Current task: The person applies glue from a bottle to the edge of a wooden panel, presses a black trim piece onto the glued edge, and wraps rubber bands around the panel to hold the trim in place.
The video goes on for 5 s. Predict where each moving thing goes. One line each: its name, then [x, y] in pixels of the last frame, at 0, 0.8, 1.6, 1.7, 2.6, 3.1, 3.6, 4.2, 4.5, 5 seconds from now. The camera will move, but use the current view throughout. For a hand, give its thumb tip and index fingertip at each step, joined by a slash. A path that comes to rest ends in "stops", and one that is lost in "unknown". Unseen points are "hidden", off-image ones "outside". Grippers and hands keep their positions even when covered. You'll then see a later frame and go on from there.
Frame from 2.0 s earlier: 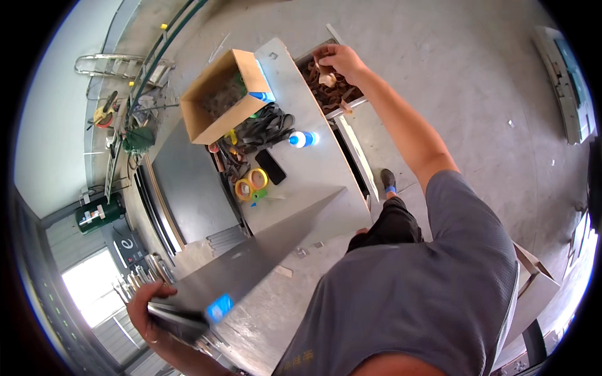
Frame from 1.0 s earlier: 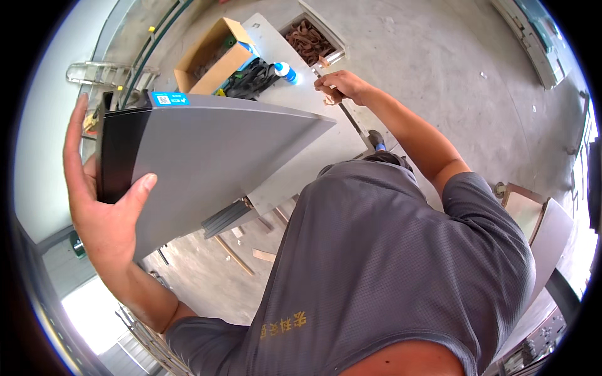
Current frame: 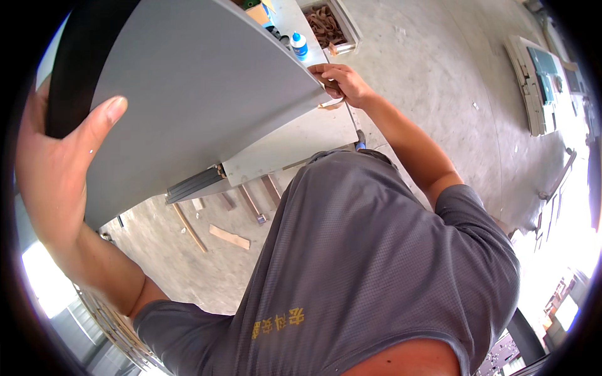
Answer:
gray panel with black trim: [188, 99] [252, 83] [232, 52] [203, 91] [200, 89] [200, 90] [202, 87] [195, 87] [206, 111] [218, 185]
tan rubber band: [330, 102] outside outside [283, 9] [311, 4] [313, 4] [311, 2] [317, 7] [266, 50] [259, 178]
left hand: [106, 109]/[62, 81] [248, 11]/outside [64, 235]/[63, 226] [91, 216]/[91, 207] [94, 208]/[86, 204] [95, 207]/[88, 205] [94, 203]/[85, 203] [90, 217]/[86, 220] [89, 238]/[84, 197] [75, 193]/[80, 170]

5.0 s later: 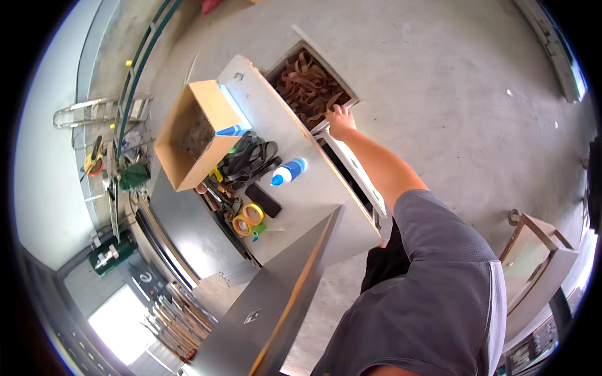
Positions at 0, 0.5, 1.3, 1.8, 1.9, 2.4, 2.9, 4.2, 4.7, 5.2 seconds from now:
gray panel with black trim: [263, 310] [258, 313] [218, 371] [211, 373] [213, 370] [214, 372] outside outside [211, 372] [206, 367]
tan rubber band: [295, 293] [288, 298] outside outside outside outside outside outside outside outside
tan rubber band: hidden [290, 123] [228, 287] [219, 323] [233, 318] [247, 298] [258, 292] [246, 300] outside [193, 355]
left hand: [171, 360]/[161, 338] [177, 364]/[167, 345] [184, 346]/[170, 336] [204, 324]/[197, 315] [217, 316]/[211, 306] [234, 295]/[233, 286] [245, 287]/[247, 278] [229, 298]/[225, 290] outside [229, 335]/[223, 333]
right hand: [334, 126]/[329, 115] [274, 121]/[260, 121] outside/[193, 368] outside/[174, 369] [200, 374]/[174, 369] outside outside outside [196, 368]/[175, 364] [191, 366]/[168, 358]

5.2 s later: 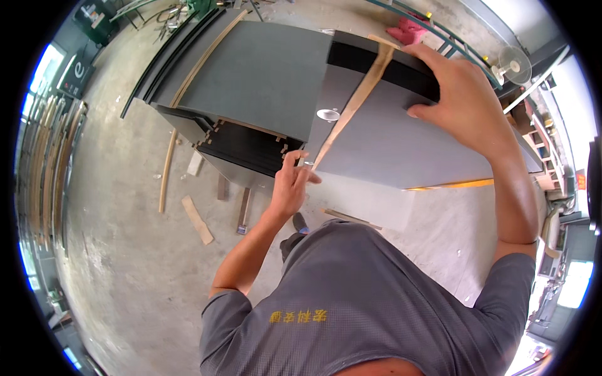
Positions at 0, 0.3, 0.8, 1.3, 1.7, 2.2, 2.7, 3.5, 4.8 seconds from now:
gray panel with black trim: [404, 136] [395, 145] [413, 144] [453, 159] [457, 156] [453, 151] [415, 141] [194, 249] [193, 185]
tan rubber band: [456, 185] [433, 190] [448, 195] [503, 190] [502, 185] [505, 190] [483, 195] [214, 206] [177, 159]
tan rubber band: [356, 102] [375, 101] [371, 98] [391, 136] [403, 141] [397, 134] [309, 114] [192, 291] [206, 205]
left hand: [305, 164]/[304, 151] [345, 84]/[335, 60] [337, 78]/[325, 58] [294, 56]/[300, 64] [268, 58]/[272, 52] [279, 69]/[268, 54] [287, 97]/[273, 79] [167, 262]/[164, 265] [196, 203]/[193, 205]
right hand: [421, 107]/[411, 57] [422, 113]/[420, 71] [461, 117]/[484, 76] [518, 169]/[522, 161] [520, 168]/[525, 163] [526, 174]/[527, 170] [505, 169]/[498, 165] [309, 180]/[321, 161] [348, 194]/[351, 168]

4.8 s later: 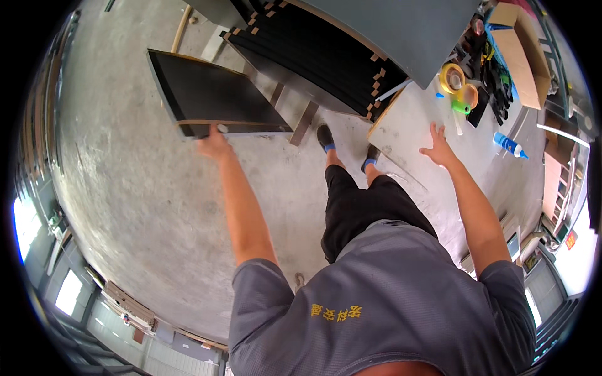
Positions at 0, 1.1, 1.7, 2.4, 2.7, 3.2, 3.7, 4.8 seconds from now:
gray panel with black trim: [212, 94] [264, 107] [262, 103] [283, 101] [279, 92] [294, 82] [287, 78] [280, 111]
tan rubber band: [188, 57] [213, 83] [215, 76] [230, 61] [202, 49] [225, 43] [222, 45] hidden
tan rubber band: [230, 123] [312, 126] [321, 123] [343, 133] [348, 131] [354, 117] hidden [334, 147]
gray panel with black trim: [292, 80] [292, 80] [292, 80] [292, 80] [292, 80] [292, 80] [289, 72] [287, 99]
left hand: [216, 121]/[210, 123] [308, 146]/[301, 134] [202, 80]/[206, 85] [216, 63]/[219, 65] [211, 54]/[214, 56] [216, 33]/[215, 36] [219, 37]/[218, 36] [199, 69]/[202, 66]
right hand: [421, 152]/[434, 122] [346, 146]/[344, 146] [335, 135]/[328, 133] [349, 134]/[345, 130] [342, 135]/[340, 132] [364, 127]/[372, 120] [360, 112]/[359, 114] [342, 149]/[345, 144]

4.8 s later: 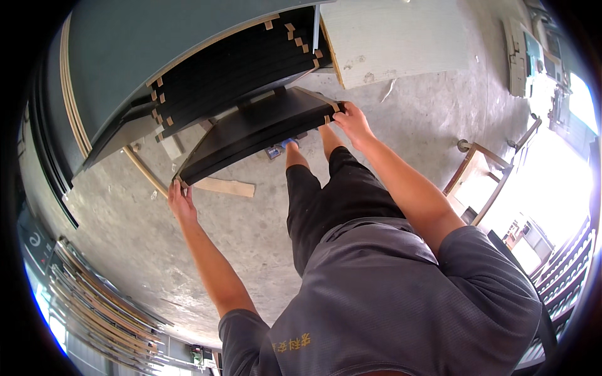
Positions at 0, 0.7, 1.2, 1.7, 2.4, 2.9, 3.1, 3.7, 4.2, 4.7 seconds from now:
gray panel with black trim: [259, 141] [259, 142] [253, 144] [254, 142] [252, 142] [250, 133] [251, 135] [256, 141] [260, 151] [258, 152]
tan rubber band: [327, 119] [326, 119] [328, 117] [327, 116] [327, 116] [325, 108] [324, 110] [322, 117] [324, 128] [331, 127]
left hand: [175, 181]/[175, 176] [175, 181]/[176, 177] [175, 180]/[177, 176] [173, 178]/[176, 175] [173, 176]/[176, 174] [174, 165]/[173, 166] [174, 166]/[162, 168] [179, 164]/[164, 175] [185, 175]/[167, 183] [192, 175]/[173, 185]
right hand: [335, 114]/[333, 107] [337, 105]/[336, 109] [337, 105]/[342, 112] [336, 103]/[342, 110] [335, 104]/[340, 109] [331, 99]/[333, 99] [331, 101]/[335, 102] [328, 105]/[334, 105] outside outside

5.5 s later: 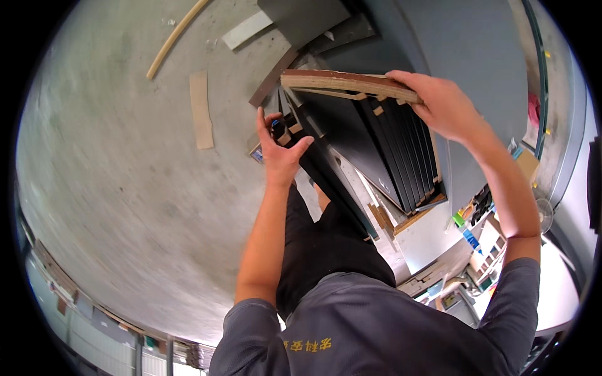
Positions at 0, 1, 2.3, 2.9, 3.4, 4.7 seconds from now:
gray panel with black trim: [315, 174] [303, 163] [305, 201] [297, 197] [299, 196] [309, 182]
tan rubber band: hidden hidden [352, 240] [338, 236] [341, 235] hidden
gray panel with black trim: [326, 164] [313, 157] [327, 173] [321, 170] [321, 169] [327, 171]
brown wooden strip: [348, 84] [322, 71] [373, 248] [364, 240] [365, 241] [353, 72]
left hand: [311, 138]/[263, 110] [314, 142]/[262, 116] [272, 133]/[258, 115] [265, 125]/[252, 113] [268, 125]/[253, 112] [298, 135]/[259, 113]
right hand: [417, 102]/[398, 77] [387, 72]/[352, 60] [368, 264]/[365, 254] [359, 252]/[355, 235] [361, 251]/[356, 237] [357, 84]/[335, 68]

